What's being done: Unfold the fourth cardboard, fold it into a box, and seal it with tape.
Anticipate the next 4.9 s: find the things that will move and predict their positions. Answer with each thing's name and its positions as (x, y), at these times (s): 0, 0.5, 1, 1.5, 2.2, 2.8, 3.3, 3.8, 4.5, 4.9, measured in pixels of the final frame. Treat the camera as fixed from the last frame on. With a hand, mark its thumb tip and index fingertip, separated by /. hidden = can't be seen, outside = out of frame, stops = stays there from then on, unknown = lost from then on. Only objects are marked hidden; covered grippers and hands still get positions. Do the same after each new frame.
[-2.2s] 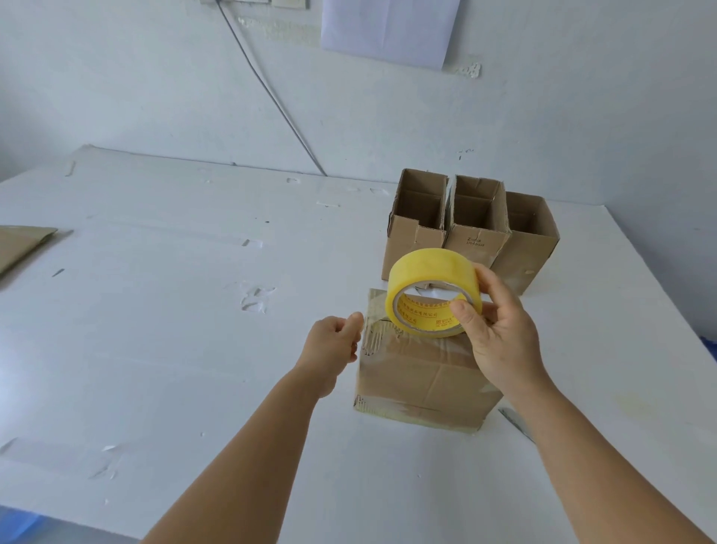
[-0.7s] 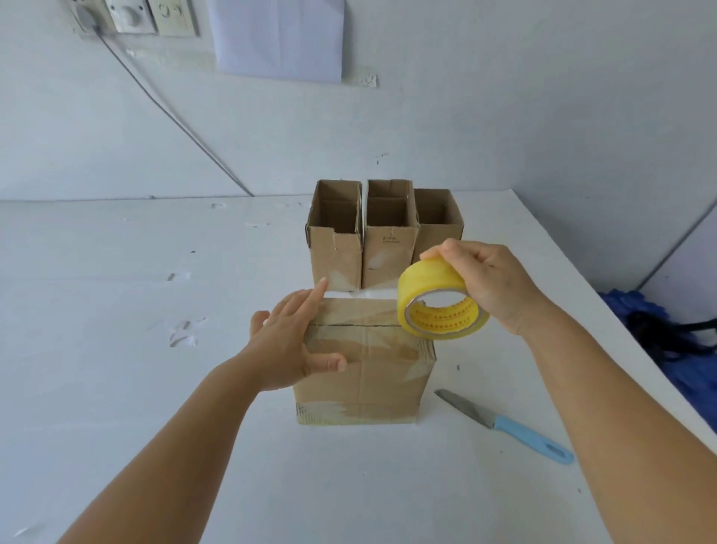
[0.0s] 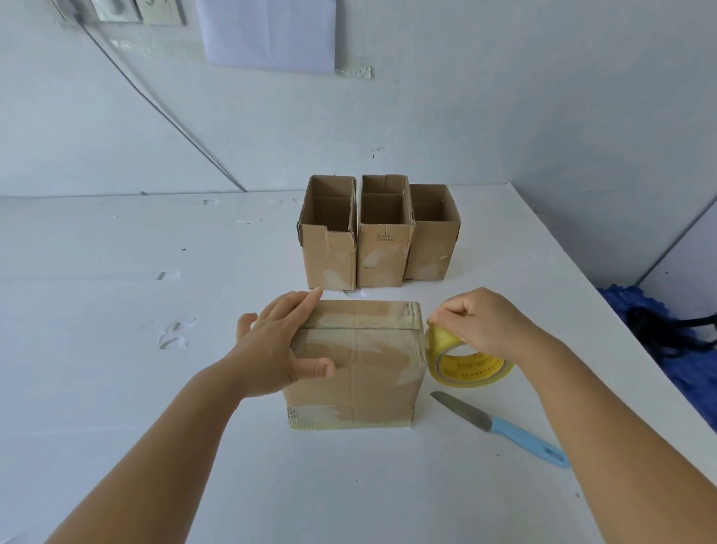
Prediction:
yellow tape roll: (469, 352) (463, 348) (470, 342) (496, 357) (476, 365) (465, 356) stops
knife with blue handle: (501, 428) (501, 428) (501, 428) (501, 428) (501, 428) (495, 423) (502, 379) (487, 393) (487, 368) (494, 371)
left hand: (337, 366)/(320, 285) (434, 371)/(406, 291) (448, 320)/(427, 298) (435, 329)/(443, 300) (434, 334)/(463, 304) (429, 333)/(458, 299) (428, 336)/(459, 301) (428, 335)/(458, 294) (428, 338)/(458, 290) (429, 337)/(460, 297)
right hand: (431, 312)/(462, 332) (427, 313)/(443, 335) (470, 309)/(462, 343) (466, 328)/(474, 344) (503, 361)/(494, 355) (498, 424)/(499, 424) (501, 373)/(475, 333) (481, 382)/(441, 351) (493, 368)/(453, 340) (500, 368)/(468, 349)

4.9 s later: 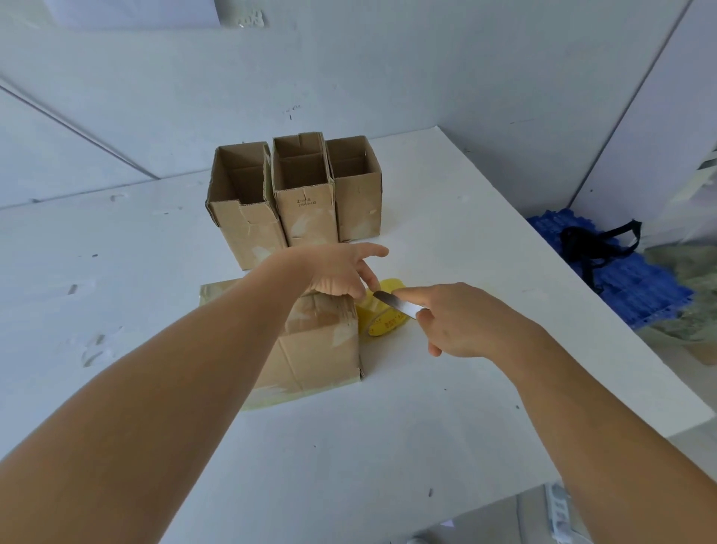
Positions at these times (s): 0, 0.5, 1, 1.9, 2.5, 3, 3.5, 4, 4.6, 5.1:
brown cardboard box: (287, 341) (287, 340) (287, 336) (288, 335) (289, 336) (292, 335) (289, 334) (285, 333) (277, 332) (274, 333)
yellow tape roll: (384, 308) (384, 308) (384, 308) (384, 308) (384, 308) (385, 293) (435, 280) (470, 298) stops
knife with blue handle: (422, 314) (427, 306) (412, 313) (417, 307) (444, 350) (478, 354) stops
left hand: (359, 295)/(386, 249) (359, 292)/(385, 249) (356, 294)/(385, 249) (362, 294)/(391, 238) (362, 290)/(388, 229) (364, 293)/(390, 231) (365, 297)/(391, 230) (378, 299)/(384, 214) (336, 267)/(332, 270) (321, 314)/(308, 277)
right hand: (427, 310)/(397, 299) (430, 301)/(397, 272) (393, 293)/(421, 255) (417, 291)/(424, 305) (439, 334)/(450, 350) (372, 310)/(390, 272) (438, 261)/(436, 260) (438, 304)/(433, 301) (419, 299)/(431, 306) (385, 273)/(387, 280)

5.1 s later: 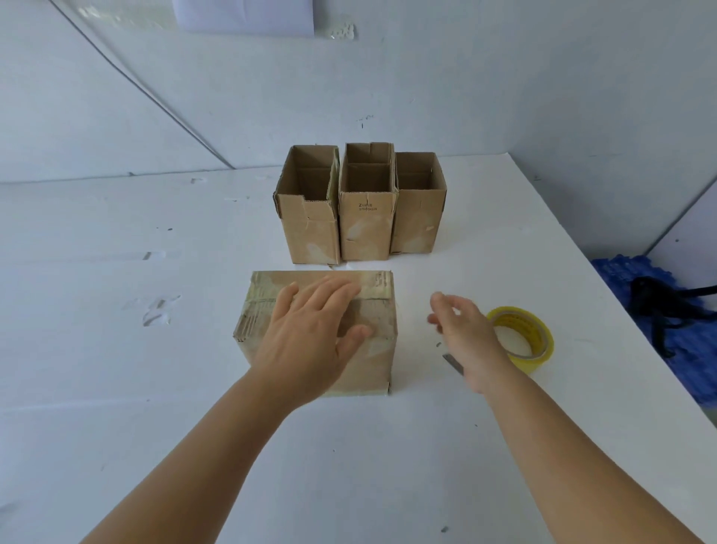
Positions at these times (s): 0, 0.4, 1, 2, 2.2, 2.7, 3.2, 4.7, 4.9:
brown cardboard box: (318, 331) (322, 332) (326, 332) (331, 312) (293, 286) (218, 248) (244, 228) (285, 209) (285, 209)
left hand: (367, 322)/(359, 283) (363, 327)/(357, 287) (354, 328)/(355, 283) (222, 326)/(235, 294) (162, 320)/(158, 269) (113, 299)/(123, 280) (172, 282)/(155, 229) (220, 298)/(216, 263) (179, 326)/(173, 289)
right hand: (434, 292)/(434, 299) (408, 314)/(417, 320) (387, 301)/(392, 280) (365, 319)/(345, 296) (313, 313)/(291, 276) (204, 302)/(209, 263) (228, 279)/(234, 230) (236, 294)/(255, 257) (194, 324)/(211, 283)

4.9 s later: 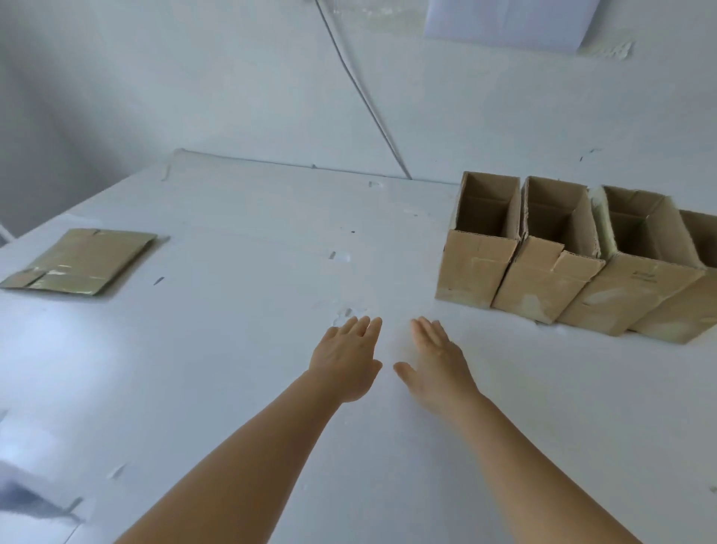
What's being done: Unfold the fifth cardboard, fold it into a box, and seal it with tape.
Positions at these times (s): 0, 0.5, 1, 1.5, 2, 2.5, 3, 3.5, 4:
smaller brown cardboard box: (83, 261) (83, 261) (83, 261) (83, 261) (92, 265) (105, 269) (182, 319) (308, 435) (458, 498)
left hand: (379, 352)/(377, 308) (153, 405)/(156, 355) outside outside (21, 279)/(31, 261) (40, 289)/(51, 266) (113, 338)/(132, 305) (228, 458)/(250, 394) (374, 515)/(391, 440)
right hand: (396, 356)/(416, 313) (184, 407)/(219, 353) (42, 374)/(82, 326) (43, 290)/(76, 260) (82, 285)/(121, 261) (91, 295)/(127, 272) (161, 368)/(207, 348) (297, 537)/(365, 519) outside

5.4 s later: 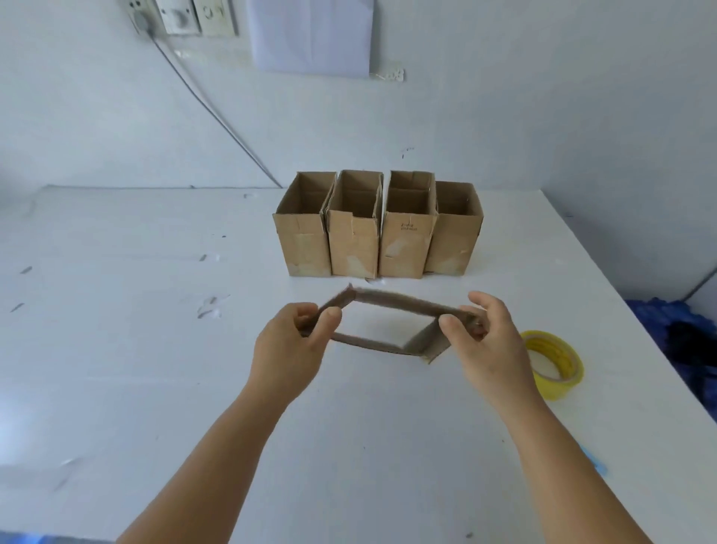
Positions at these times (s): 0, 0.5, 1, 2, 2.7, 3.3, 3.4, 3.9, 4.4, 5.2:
smaller brown cardboard box: (390, 323) (402, 340) (395, 338) (396, 344) (389, 344) (394, 347) (391, 346) stops
yellow tape roll: (549, 365) (549, 365) (549, 365) (549, 365) (543, 362) (438, 264) (427, 269) (430, 276) (428, 282) (386, 280)
left hand: (331, 305)/(324, 312) (369, 338)/(363, 351) (353, 344)/(367, 303) (414, 342)/(414, 294) (409, 342)/(412, 296) (407, 343)/(402, 285) (398, 334)/(401, 290) (392, 280)/(395, 311) (368, 284)/(377, 295) (330, 287)/(336, 295)
right hand: (443, 314)/(463, 291) (452, 315)/(459, 283) (431, 340)/(437, 339) (441, 317)/(429, 303) (522, 366)/(522, 341) (435, 270)/(460, 239) (414, 280)/(440, 247) (390, 295)/(407, 282) (413, 301)/(431, 301) (400, 284)/(415, 266)

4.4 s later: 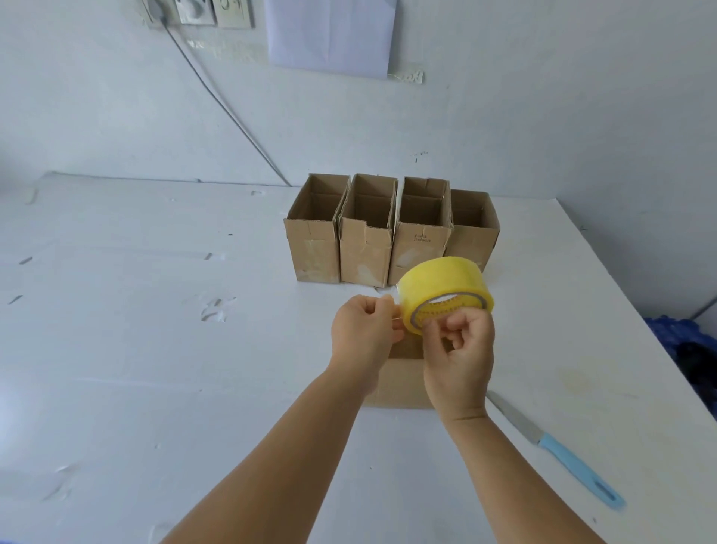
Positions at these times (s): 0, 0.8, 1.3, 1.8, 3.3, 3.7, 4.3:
yellow tape roll: (445, 297) (396, 291) (400, 289) (389, 291) (380, 300) (445, 297) (513, 327)
left hand: (383, 299)/(393, 311) (343, 299)/(349, 307) (330, 304)/(333, 317) (308, 316)/(311, 335) (398, 360)/(369, 285) (393, 361)/(372, 282) (395, 363)/(375, 284)
right hand: (430, 319)/(451, 322) (416, 299)/(432, 280) (416, 299)/(425, 281) (419, 291)/(425, 272) (407, 302)/(407, 288) (458, 278)/(455, 261) (485, 289)/(489, 297)

